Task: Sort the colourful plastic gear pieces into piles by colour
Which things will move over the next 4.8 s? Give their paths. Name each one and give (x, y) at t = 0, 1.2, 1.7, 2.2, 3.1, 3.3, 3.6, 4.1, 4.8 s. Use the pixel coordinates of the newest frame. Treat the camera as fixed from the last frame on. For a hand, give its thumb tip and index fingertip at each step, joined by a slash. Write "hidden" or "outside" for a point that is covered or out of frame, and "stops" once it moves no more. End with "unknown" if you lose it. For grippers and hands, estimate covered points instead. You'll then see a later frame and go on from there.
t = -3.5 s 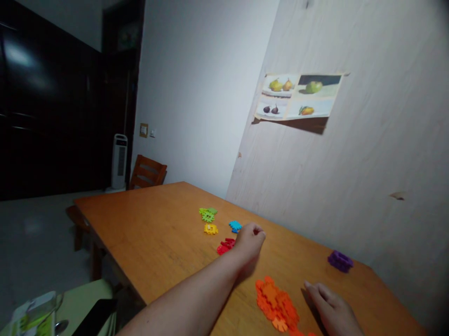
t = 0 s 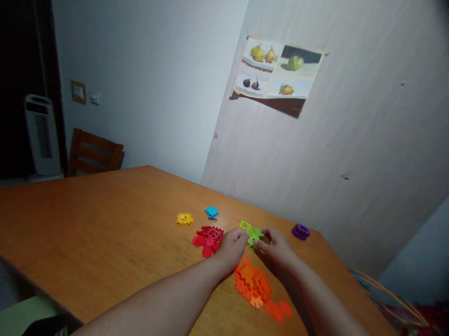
bunch of lime green gear pieces: (254, 236) (254, 232) (255, 235) (254, 240) (252, 238) (252, 239) (268, 236) (274, 247) hidden
right hand: (257, 242)/(262, 239) (259, 240)/(259, 234) (266, 240)/(260, 230) (264, 241)/(258, 236) (249, 243)/(252, 240) (249, 244)/(254, 245) (272, 234)/(275, 242) (279, 249)/(282, 252) (258, 243)/(259, 232)

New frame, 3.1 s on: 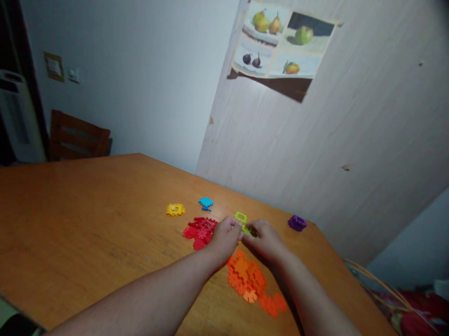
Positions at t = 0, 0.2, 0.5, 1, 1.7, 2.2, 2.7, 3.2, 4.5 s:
bunch of lime green gear pieces: (247, 230) (246, 231) (264, 228) (270, 239) hidden hidden (268, 238) (268, 236) hidden
solid green gear piece: (256, 227) (256, 227) (256, 227) (256, 227) (253, 229) (250, 230) (269, 236) (269, 235) hidden
left hand: (242, 225)/(240, 231) (242, 225)/(241, 230) (241, 226)/(240, 231) (242, 225)/(240, 231) (242, 227)/(241, 232) (242, 227)/(241, 232) (243, 228)/(242, 232) (242, 228)/(242, 232) (237, 226)/(235, 219)
right hand: (244, 235)/(247, 232) (244, 236)/(249, 237) (267, 225)/(271, 234) (274, 240)/(277, 243) (253, 235)/(254, 223) (250, 236)/(249, 224) (269, 229)/(272, 223) (269, 244)/(267, 231) (244, 240)/(243, 234)

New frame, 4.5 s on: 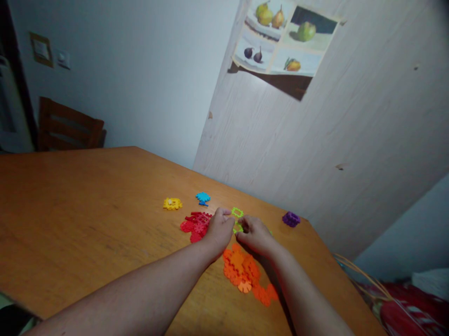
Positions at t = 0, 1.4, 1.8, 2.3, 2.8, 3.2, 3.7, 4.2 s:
lime green square frame piece: (238, 227) (243, 230) (243, 230) (243, 230) (243, 230) (243, 230) (241, 228) (264, 220)
right hand: (239, 234)/(239, 228) (273, 241)/(268, 232) (268, 236)/(268, 233) (264, 240)/(262, 231) (266, 242)/(260, 231) (265, 237)/(261, 223) (241, 234)/(242, 224) (264, 226)/(264, 212)

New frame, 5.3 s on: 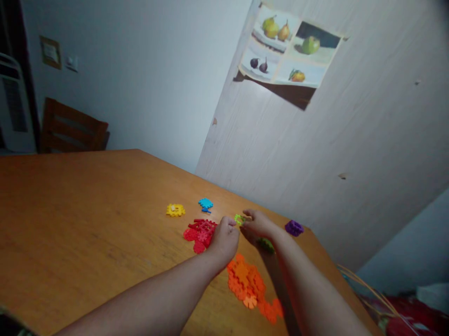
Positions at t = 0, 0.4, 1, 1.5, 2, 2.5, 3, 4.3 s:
bunch of lime green gear pieces: (265, 245) (265, 245) (265, 245) (268, 241) (268, 240) (269, 241) (269, 240) (293, 239)
lime green square frame piece: (240, 219) (242, 219) (271, 235) (270, 237) hidden hidden hidden hidden
right hand: (245, 225)/(243, 214) (243, 224)/(244, 223) (273, 241)/(269, 239) (269, 244)/(269, 229) (270, 245)/(268, 230) (266, 249)/(268, 229) (268, 250)/(266, 234) (293, 249)/(291, 235)

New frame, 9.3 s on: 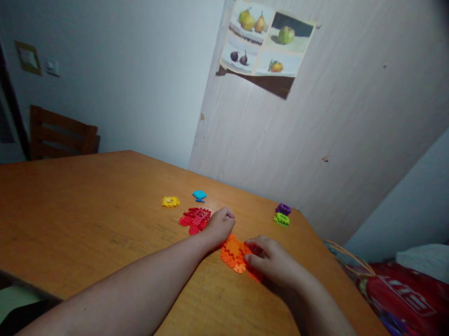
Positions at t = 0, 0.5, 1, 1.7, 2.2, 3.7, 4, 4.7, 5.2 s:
orange square gear piece: (245, 250) (248, 240) (265, 235) (264, 234) (264, 234) (264, 234) (264, 234) (270, 241) (264, 235)
solid orange gear piece: (234, 246) (234, 246) (234, 246) (234, 246) (236, 242) (265, 232) stops
right hand: (248, 259)/(245, 255) (253, 234)/(253, 246) (269, 232)/(269, 230) (258, 235)/(261, 234) (243, 241)/(240, 245) (268, 239)/(268, 225) (269, 242)/(270, 231) (276, 249)/(273, 236) (269, 242)/(264, 227)

